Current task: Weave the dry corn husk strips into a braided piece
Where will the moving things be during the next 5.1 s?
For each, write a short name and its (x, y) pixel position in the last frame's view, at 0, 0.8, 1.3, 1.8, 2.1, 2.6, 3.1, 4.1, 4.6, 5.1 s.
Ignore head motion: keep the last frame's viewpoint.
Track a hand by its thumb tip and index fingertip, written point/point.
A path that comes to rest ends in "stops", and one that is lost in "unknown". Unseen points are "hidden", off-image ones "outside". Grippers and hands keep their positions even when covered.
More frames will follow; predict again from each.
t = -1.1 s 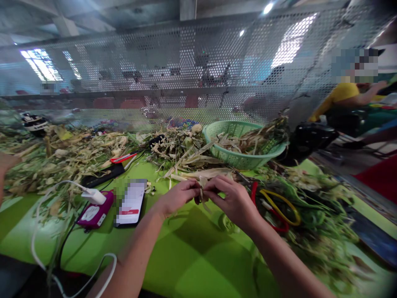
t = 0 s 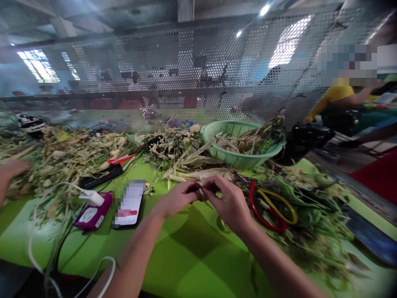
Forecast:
partly braided bunch of dry corn husk strips: (202, 193) (199, 178) (198, 178) (204, 176) (207, 174) (201, 174) (202, 176) (207, 194) (211, 188) (203, 182)
left hand: (204, 195)/(207, 193) (194, 181)/(198, 179) (193, 181)/(197, 179) (197, 186)/(201, 186) (197, 186)/(202, 188) (197, 180)/(198, 188) (199, 182)/(204, 186) (204, 194)/(210, 195) (207, 196)/(212, 200) (199, 185)/(205, 184)
right hand: (206, 190)/(205, 189) (206, 182)/(212, 191) (208, 179)/(211, 186) (209, 179)/(210, 181) (214, 176)/(215, 180) (208, 179)/(208, 186) (213, 176)/(212, 184) (206, 187)/(206, 188) (215, 175)/(216, 176) (210, 182)/(211, 180)

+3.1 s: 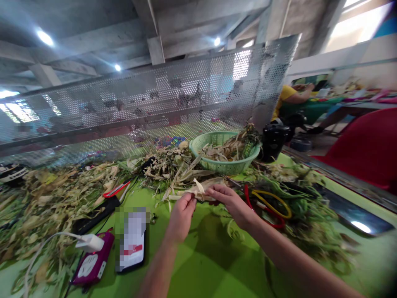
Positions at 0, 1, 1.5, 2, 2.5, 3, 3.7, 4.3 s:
partly braided bunch of dry corn husk strips: (198, 192) (207, 208) (209, 202) (201, 197) (202, 199) (200, 197) stops
left hand: (196, 198)/(202, 201) (204, 209)/(210, 209) (207, 211)/(213, 213) (198, 201)/(203, 199) (200, 207)/(208, 203) (198, 205)/(202, 197) (208, 211)/(204, 191) (205, 204)/(206, 198)
right hand: (207, 190)/(209, 197) (204, 202)/(205, 203) (210, 189)/(211, 189) (207, 195)/(207, 194) (207, 196)/(209, 194) (204, 197)/(206, 195) (202, 198)/(201, 194) (204, 196)/(202, 198)

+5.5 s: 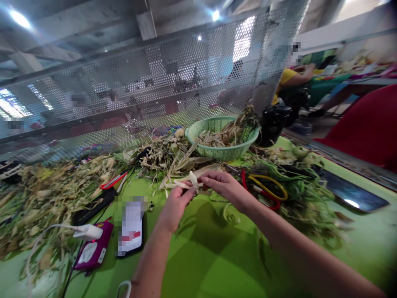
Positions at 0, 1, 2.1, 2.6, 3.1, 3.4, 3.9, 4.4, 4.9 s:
partly braided bunch of dry corn husk strips: (195, 184) (195, 194) (195, 187) (192, 188) stops
left hand: (197, 187)/(197, 188) (205, 203)/(204, 207) (198, 186)/(204, 187) (195, 185)/(196, 183) (195, 185)/(195, 188) (192, 183)/(192, 183) (191, 182)/(187, 189) (191, 183)/(192, 186) (195, 185)/(194, 194)
right hand: (201, 180)/(199, 185) (197, 193)/(198, 193) (205, 176)/(206, 172) (200, 181)/(204, 186) (204, 177)/(207, 182) (200, 181)/(205, 186) (199, 186)/(205, 191) (198, 190)/(202, 186) (200, 188)/(199, 188)

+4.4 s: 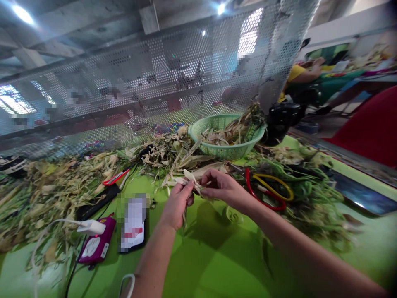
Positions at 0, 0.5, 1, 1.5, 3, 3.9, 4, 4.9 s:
partly braided bunch of dry corn husk strips: (194, 184) (195, 185) (198, 185) (204, 192) (194, 181) (196, 182) stops
left hand: (194, 181)/(195, 184) (198, 184)/(197, 192) (204, 188)/(208, 184) (214, 196)/(215, 200) (198, 182)/(198, 178) (197, 183)/(197, 184) (197, 184)/(196, 183) (195, 182)/(198, 187)
right hand: (202, 189)/(205, 185) (203, 186)/(202, 187) (201, 185)/(198, 186) (205, 182)/(210, 185) (203, 181)/(205, 184) (202, 184)/(205, 187) stops

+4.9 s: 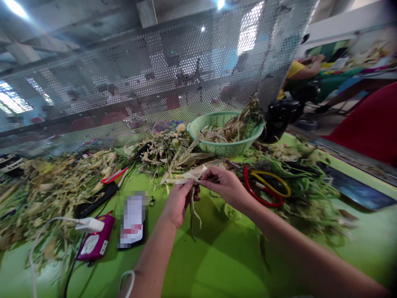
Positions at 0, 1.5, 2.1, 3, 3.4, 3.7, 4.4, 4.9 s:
partly braided bunch of dry corn husk strips: (195, 181) (194, 180) (193, 180) (195, 181) (194, 181) (199, 182) (201, 182) (181, 166)
right hand: (200, 181)/(204, 182) (199, 181)/(205, 184) (195, 186)/(202, 192) (200, 181)/(200, 175) (201, 180)/(201, 178) (201, 182)/(202, 182) (216, 166)/(219, 164) (194, 161)/(195, 158)

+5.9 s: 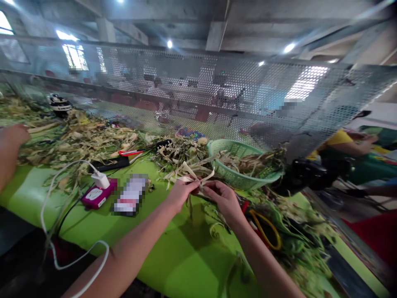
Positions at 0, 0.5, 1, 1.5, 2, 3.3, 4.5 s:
partly braided bunch of dry corn husk strips: (198, 182) (203, 183) (202, 181) (204, 184) (199, 180) (202, 184) (206, 188)
left hand: (203, 182)/(202, 181) (206, 184)/(206, 183) (203, 181)/(204, 180) (206, 184)/(206, 183) (201, 178)/(201, 178) (208, 186)/(209, 186) (210, 192)/(213, 192)
right hand: (204, 188)/(204, 188) (208, 185)/(207, 186) (204, 189)/(204, 192) (205, 188)/(206, 188) (202, 194)/(203, 194) (212, 182)/(214, 185) (220, 181)/(225, 181)

